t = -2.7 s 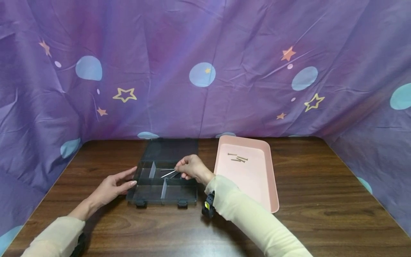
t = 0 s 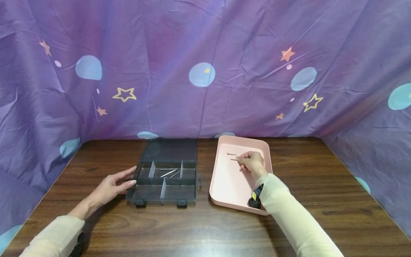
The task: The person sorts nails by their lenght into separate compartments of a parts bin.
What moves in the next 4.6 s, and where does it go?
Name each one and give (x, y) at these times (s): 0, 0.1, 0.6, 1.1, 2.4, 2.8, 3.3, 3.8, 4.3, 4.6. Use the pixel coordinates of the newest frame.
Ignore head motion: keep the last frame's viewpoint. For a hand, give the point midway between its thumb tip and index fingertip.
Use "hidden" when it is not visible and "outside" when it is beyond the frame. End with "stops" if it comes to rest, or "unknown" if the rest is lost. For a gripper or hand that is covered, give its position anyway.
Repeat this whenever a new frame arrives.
brass screw: (234, 160) (234, 160) (234, 159) (234, 159) (234, 160) (234, 160) (234, 160) (234, 159) (232, 153) (225, 150)
right hand: (244, 159) (244, 159) (244, 160) (243, 161) (243, 161) (243, 162) (243, 161) (243, 161) (242, 157) (233, 153)

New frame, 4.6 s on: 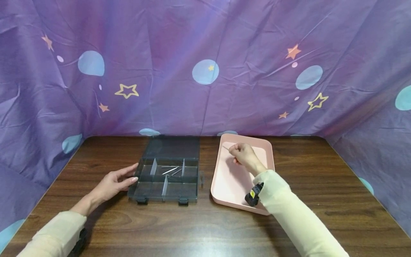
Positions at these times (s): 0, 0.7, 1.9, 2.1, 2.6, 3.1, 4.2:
brass screw: (227, 148) (191, 156) (172, 175) (172, 176) (172, 178) (174, 186) (174, 186)
right hand: (235, 151) (203, 160) (185, 176) (184, 177) (184, 178) (184, 179) (233, 144)

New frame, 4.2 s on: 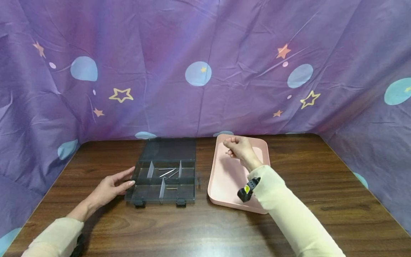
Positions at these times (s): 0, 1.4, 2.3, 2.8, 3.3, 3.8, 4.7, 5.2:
brass screw: (238, 156) (238, 156) (237, 157) (237, 157) (237, 157) (235, 157) (231, 150) (213, 147)
right hand: (229, 144) (246, 157) (247, 157) (245, 159) (245, 159) (244, 159) (239, 153) (222, 151)

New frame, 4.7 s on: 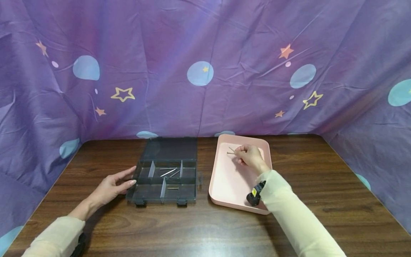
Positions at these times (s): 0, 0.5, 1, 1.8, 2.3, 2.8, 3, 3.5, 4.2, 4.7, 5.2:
brass screw: (232, 150) (214, 148) (196, 157) (175, 175) (172, 179) (170, 181) (170, 186) (173, 191) stops
right hand: (240, 153) (223, 151) (206, 160) (186, 177) (182, 180) (181, 182) (181, 183) (182, 180) (205, 150) (233, 141) (244, 145)

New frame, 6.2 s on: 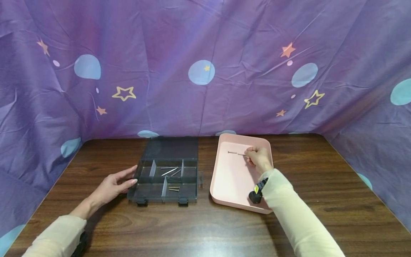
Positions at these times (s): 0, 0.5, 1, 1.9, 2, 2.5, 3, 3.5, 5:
brass screw: (242, 154) (242, 154) (242, 154) (242, 155) (242, 155) (241, 155) (239, 152) (229, 146) (192, 159)
right hand: (250, 152) (252, 154) (251, 155) (251, 157) (251, 157) (251, 157) (249, 155) (238, 148) (205, 160)

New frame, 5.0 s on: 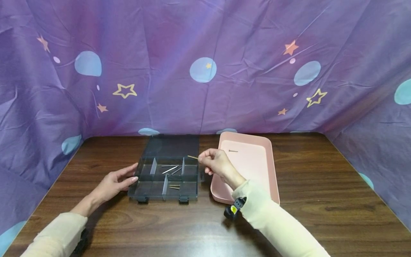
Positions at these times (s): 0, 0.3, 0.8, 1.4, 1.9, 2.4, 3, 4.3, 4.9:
brass screw: (193, 157) (185, 166) (179, 171) (176, 172) (173, 175) (171, 179) (175, 186) stops
right hand: (205, 159) (197, 167) (191, 172) (188, 172) (185, 176) (183, 178) (183, 178) (204, 149) (222, 136)

